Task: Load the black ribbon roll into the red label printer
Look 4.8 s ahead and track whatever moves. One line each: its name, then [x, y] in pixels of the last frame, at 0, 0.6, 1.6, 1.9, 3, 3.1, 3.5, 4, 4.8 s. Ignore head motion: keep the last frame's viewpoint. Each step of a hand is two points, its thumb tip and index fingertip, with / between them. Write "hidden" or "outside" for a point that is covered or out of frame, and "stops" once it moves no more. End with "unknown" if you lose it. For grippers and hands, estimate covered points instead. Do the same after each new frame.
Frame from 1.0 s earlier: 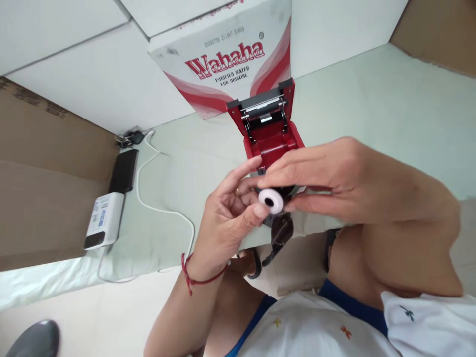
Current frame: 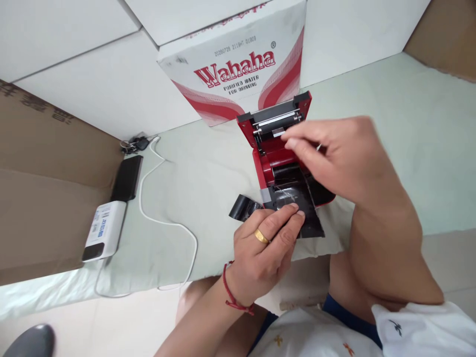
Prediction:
black ribbon roll with thick white core: [286, 177] [299, 197] [295, 192] [295, 192] [335, 159] [340, 155] [348, 167] [344, 183] [337, 215]
black ribbon roll with crinkled tail: [242, 208] [242, 208] [242, 208] [242, 208] [242, 205] [241, 206] [213, 182] [281, 203] [287, 163]
hinged lid of the red label printer: [275, 121] [282, 154] [273, 123] stops
left hand: [290, 231]/[310, 219] [312, 249]/[310, 218] [265, 186]/[245, 162] [270, 190]/[241, 144] [246, 206]/[238, 200] [244, 208]/[239, 202] [219, 180]/[205, 172] [294, 212]/[266, 161] [271, 214]/[290, 185]
right hand: [295, 137]/[281, 145] [308, 155]/[308, 172] [326, 172]/[309, 173] [329, 190]/[307, 183] unknown

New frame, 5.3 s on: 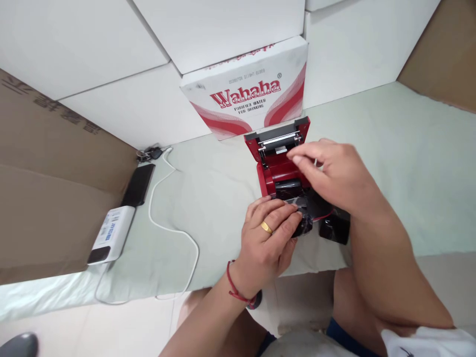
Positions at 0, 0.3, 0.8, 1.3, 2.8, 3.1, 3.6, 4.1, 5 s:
black ribbon roll with thick white core: [335, 228] [335, 228] [335, 228] [335, 228] [335, 228] [335, 228] [350, 195] [364, 201] [282, 182]
black ribbon roll with crinkled tail: [288, 188] [290, 189] [298, 198] [290, 190] [246, 230] [245, 214] stops
hinged lid of the red label printer: [278, 141] [277, 141] [286, 167] [285, 169] [279, 142] stops
left hand: [292, 230]/[307, 219] [297, 230]/[314, 222] [288, 226]/[291, 193] [263, 194]/[270, 185] [237, 211]/[241, 200] [233, 221]/[247, 216] [238, 206]/[245, 203] [269, 212]/[279, 210] [287, 237]/[303, 230]
right hand: [301, 155]/[287, 159] [294, 153]/[289, 120] [315, 181]/[304, 184] [323, 185]/[308, 187] [291, 203]/[265, 176] [347, 168]/[338, 164] [341, 190]/[330, 185] [346, 201]/[329, 193] unknown

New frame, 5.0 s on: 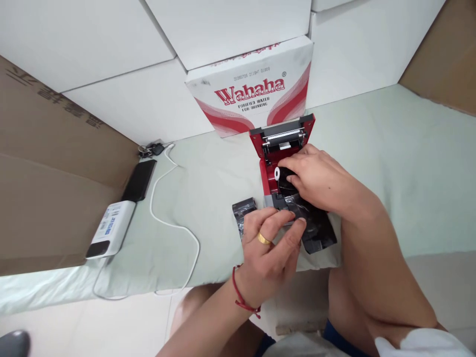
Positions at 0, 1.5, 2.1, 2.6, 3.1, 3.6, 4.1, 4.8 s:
black ribbon roll with thick white core: [286, 177] [305, 205] [305, 205] [304, 207] [293, 183] [292, 169] [325, 174] [394, 185]
black ribbon roll with crinkled tail: [244, 209] [244, 209] [244, 209] [244, 209] [244, 209] [245, 210] [232, 191] [286, 204]
hinged lid of the red label printer: [283, 137] [288, 165] [287, 166] [288, 165] [284, 145] [281, 136] stops
left hand: [289, 232]/[306, 224] [246, 213]/[263, 178] [246, 206]/[271, 184] [271, 199]/[254, 174] [271, 203]/[250, 175] [249, 208]/[242, 195] [234, 194]/[229, 190] [287, 216]/[279, 186]

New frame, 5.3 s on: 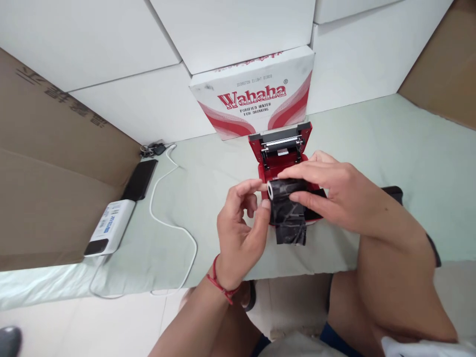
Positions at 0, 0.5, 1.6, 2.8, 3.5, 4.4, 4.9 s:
black ribbon roll with crinkled tail: [286, 188] [288, 181] [291, 195] [290, 192] [292, 197] [273, 189] [238, 200]
hinged lid of the red label printer: [280, 143] [280, 143] [283, 158] [285, 171] [279, 143] stops
left hand: [268, 205]/[265, 185] [294, 230]/[309, 220] [310, 234]/[321, 228] [251, 207]/[272, 191] [262, 203]/[242, 161] [257, 198]/[258, 182] [223, 213]/[237, 206]
right hand: [296, 193]/[275, 182] [292, 181]/[280, 172] [313, 148]/[301, 145] [334, 193]/[300, 185] [309, 193]/[295, 194] [281, 208]/[252, 207] unknown

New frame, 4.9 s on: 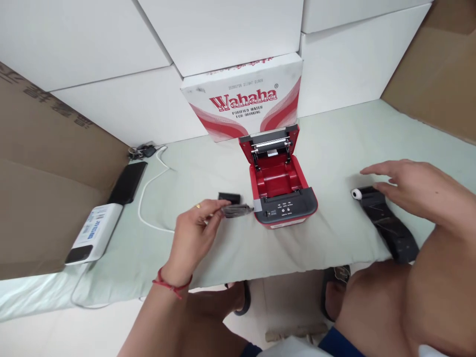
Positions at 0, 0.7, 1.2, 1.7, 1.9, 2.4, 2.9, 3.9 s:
black ribbon roll with thick white core: [367, 194] [330, 202] [334, 188] [273, 182] [271, 185] [275, 192] [283, 211] [286, 201]
black ribbon roll with crinkled tail: [230, 201] [239, 209] [233, 207] stops
hinged lid of the red label printer: [269, 145] [269, 145] [269, 145] [269, 145] [269, 145] [269, 144] [273, 170] [269, 144]
left hand: [215, 214]/[229, 208] [234, 214]/[249, 214] [237, 206]/[252, 210] [263, 232]/[274, 216] [267, 239]/[284, 224] [268, 242]/[285, 229] [248, 234]/[272, 216] [250, 202]/[249, 182]

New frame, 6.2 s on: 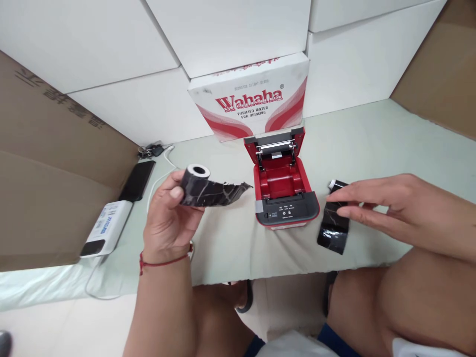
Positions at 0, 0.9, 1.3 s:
black ribbon roll with crinkled tail: [195, 182] [284, 203] [284, 181]
left hand: [191, 185]/[195, 176] [287, 209]/[272, 176] [262, 235]/[280, 209]

